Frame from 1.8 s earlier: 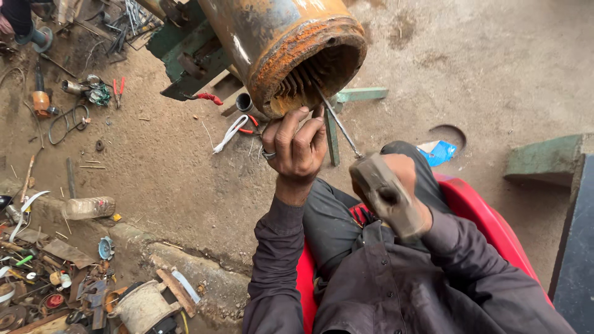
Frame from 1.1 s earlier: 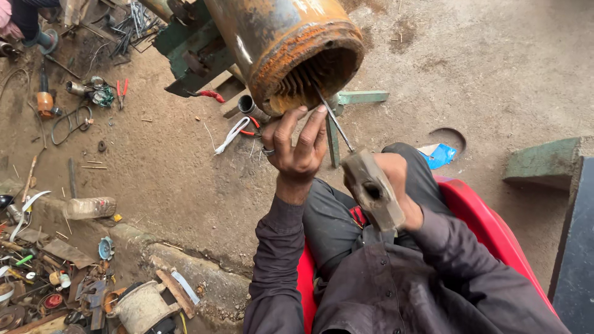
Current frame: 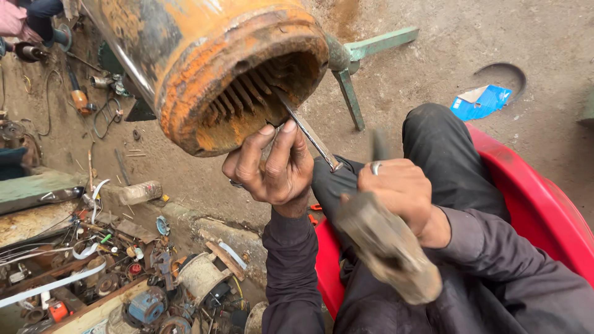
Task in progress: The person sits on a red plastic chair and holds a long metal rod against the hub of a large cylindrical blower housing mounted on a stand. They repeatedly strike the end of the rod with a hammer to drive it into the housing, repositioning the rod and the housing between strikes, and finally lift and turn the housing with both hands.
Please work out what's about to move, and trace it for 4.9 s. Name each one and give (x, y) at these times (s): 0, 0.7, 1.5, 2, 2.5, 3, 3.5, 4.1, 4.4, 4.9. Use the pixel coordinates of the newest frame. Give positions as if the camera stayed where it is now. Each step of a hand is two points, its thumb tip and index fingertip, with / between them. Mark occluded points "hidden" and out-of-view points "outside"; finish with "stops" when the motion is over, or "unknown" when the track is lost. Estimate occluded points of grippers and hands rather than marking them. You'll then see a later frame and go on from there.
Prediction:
short-handled sledge hammer: (387, 246) (371, 203) (390, 190) (423, 181) (423, 178) (419, 183) (420, 184) (425, 185) (423, 183) (415, 179)
long thin metal rod: (306, 130) (304, 122) (309, 103) (298, 97) (285, 104) (280, 108) (282, 104) (288, 111) (269, 133) (269, 133)
left hand: (293, 122)/(291, 127) (296, 120)/(288, 126) (302, 109)/(292, 116) (338, 113)/(317, 106) (315, 110)/(315, 109) (316, 116)/(321, 116) (326, 105)/(325, 110) (342, 118)/(295, 107) (331, 115)/(217, 173) (302, 91)/(255, 53)
right hand: (349, 203)/(369, 200) (346, 194)/(363, 182) (343, 156)/(352, 154) (404, 173)/(400, 166) (404, 176)/(405, 164) (405, 179)/(400, 166) (409, 186)/(409, 168) (412, 182)/(404, 167) (410, 183)/(407, 168) (403, 178)/(404, 164)

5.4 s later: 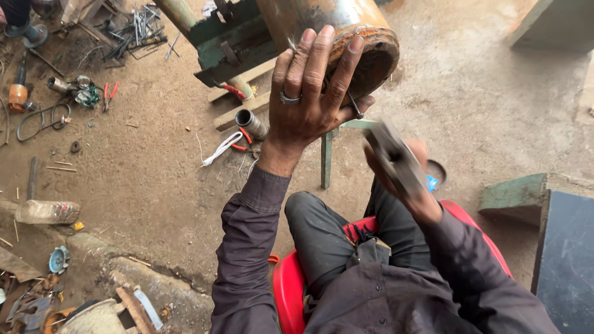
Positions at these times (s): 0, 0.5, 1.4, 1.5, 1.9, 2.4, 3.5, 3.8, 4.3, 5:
short-handled sledge hammer: (396, 160) (404, 181) (420, 195) (424, 196) (420, 193) (429, 190) (499, 195) (496, 202) (480, 190) (478, 169)
long thin metal rod: (354, 104) (354, 104) hidden hidden hidden (333, 110) (359, 121) (377, 144) (373, 170) (374, 160)
left hand: (367, 99)/(356, 47) (337, 85)/(347, 58) (361, 99)/(359, 95) (362, 103)/(357, 102) (363, 109)/(346, 110) (359, 135)/(349, 127) (380, 154)/(379, 141) (416, 229)/(411, 218) (413, 246)/(402, 227) (423, 246)/(417, 234)
right hand: (370, 156)/(377, 158) (366, 136)/(364, 144) (389, 182)/(400, 192) (392, 184)/(401, 193) (388, 183)/(400, 191) (394, 181)/(401, 184) (455, 184)/(470, 198) (451, 190)/(462, 205) (439, 178)/(449, 193) (442, 163)/(455, 179)

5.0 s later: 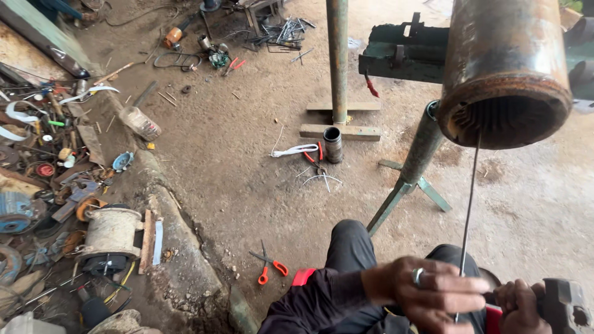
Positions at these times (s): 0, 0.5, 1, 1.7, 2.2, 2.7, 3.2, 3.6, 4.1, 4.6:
short-handled sledge hammer: (562, 307) (557, 310) (557, 312) (558, 322) (543, 325) (545, 329) (549, 329) (541, 325) (518, 328) (525, 332)
long thin metal rod: (467, 223) (470, 230) (469, 234) (475, 239) (447, 266) (460, 261) (458, 263) (462, 264) (471, 276) (497, 265)
left hand: outside/(480, 320) outside/(480, 324) outside/(467, 329) outside outside outside outside outside/(448, 313) outside/(460, 303) outside/(501, 324)
right hand: (519, 278)/(527, 303) (515, 276)/(519, 301) (513, 278)/(520, 302) (513, 281)/(512, 300) (503, 287)/(507, 308) (503, 290)/(508, 312) (505, 291)/(513, 314) (499, 287)/(502, 307) (487, 293)/(482, 303) (499, 296)/(491, 297)

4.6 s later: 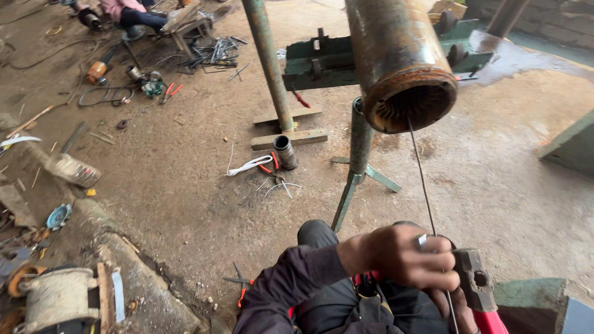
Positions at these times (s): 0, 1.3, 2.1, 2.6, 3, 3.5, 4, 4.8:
short-handled sledge hammer: (473, 279) (439, 332) outside outside (422, 307) outside outside (440, 301)
long thin metal rod: (433, 227) (397, 213) (432, 203) (431, 196) (417, 202) (405, 183) (416, 193) (416, 175)
left hand: (450, 306)/(446, 277) (419, 249)/(405, 223) (443, 214)/(441, 207) (439, 195)/(441, 192) (419, 185)/(423, 181) (420, 191)/(411, 172) (417, 171)/(418, 167) (424, 180)/(432, 176)
right hand: (448, 254)/(443, 257) (406, 311)/(413, 316) (418, 310)/(425, 321) (427, 294)/(432, 305) (392, 293)/(405, 304) (397, 314)/(402, 308) (406, 288)/(415, 295) (408, 262)/(413, 269)

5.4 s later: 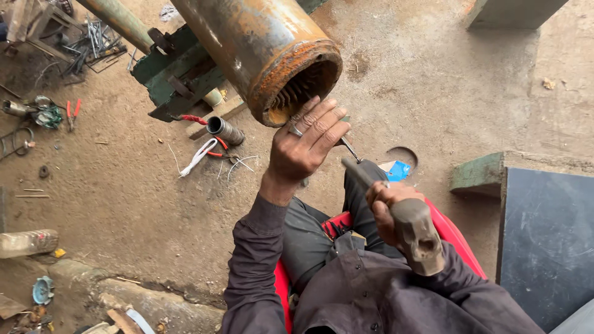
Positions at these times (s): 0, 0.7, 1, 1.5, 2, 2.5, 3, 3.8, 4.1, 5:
short-handled sledge hammer: (417, 236) (388, 215) (376, 206) (342, 163) (374, 183) (369, 194) (374, 187) (379, 219) outside (403, 290)
long thin metal rod: (340, 136) (332, 139) (332, 143) (324, 141) (315, 138) (307, 135) (314, 141) (346, 226) (331, 207) (339, 186)
left hand: (338, 131)/(346, 121) (331, 131)/(340, 119) (327, 133)/(339, 119) (322, 125)/(335, 107) (322, 123)/(333, 108) (334, 166)/(338, 157) (335, 157)/(334, 150) (380, 304)/(391, 301) (369, 272)/(373, 265) (378, 236)/(381, 220)
right hand: (365, 200)/(371, 205) (354, 182)/(356, 182) (342, 176)/(348, 180) (331, 170)/(337, 173) (346, 173)/(355, 180) (349, 190)/(354, 190) (349, 182)/(362, 186) (360, 229)/(364, 224) outside/(420, 324) (340, 201)/(354, 192)

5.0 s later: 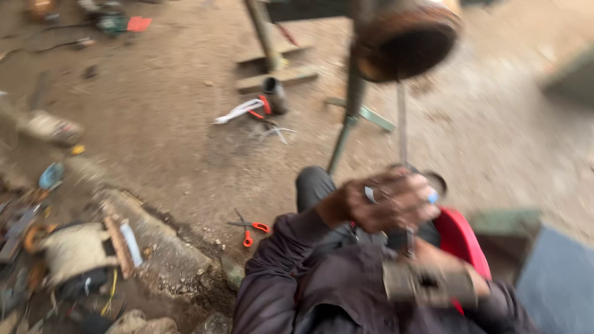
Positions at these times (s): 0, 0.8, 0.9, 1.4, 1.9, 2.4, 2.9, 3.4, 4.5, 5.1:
short-handled sledge hammer: (429, 284) (443, 263) (459, 232) (457, 250) (460, 202) (447, 216) (443, 209) (432, 164) (452, 197) (447, 170)
long thin metal rod: (405, 167) (413, 138) (415, 133) (417, 133) (417, 125) (412, 119) (421, 138) (417, 130) (428, 116) (421, 107)
left hand: (424, 226)/(438, 210) (427, 174)/(441, 165) (427, 173)/(442, 162) (428, 156)/(443, 143) (428, 145)/(444, 131) (422, 134)/(435, 114) (421, 118)/(439, 107) (409, 111)/(431, 97) (420, 105)/(439, 94) (413, 97)/(432, 85)
right hand: (393, 185)/(414, 180) (416, 199)/(415, 185) (433, 217)/(426, 205) (436, 229)/(433, 227) (437, 223)/(431, 212) (427, 217)/(419, 203) (423, 216)/(418, 206) (428, 196)/(422, 181) (426, 158)/(436, 161) (416, 144)/(426, 159)

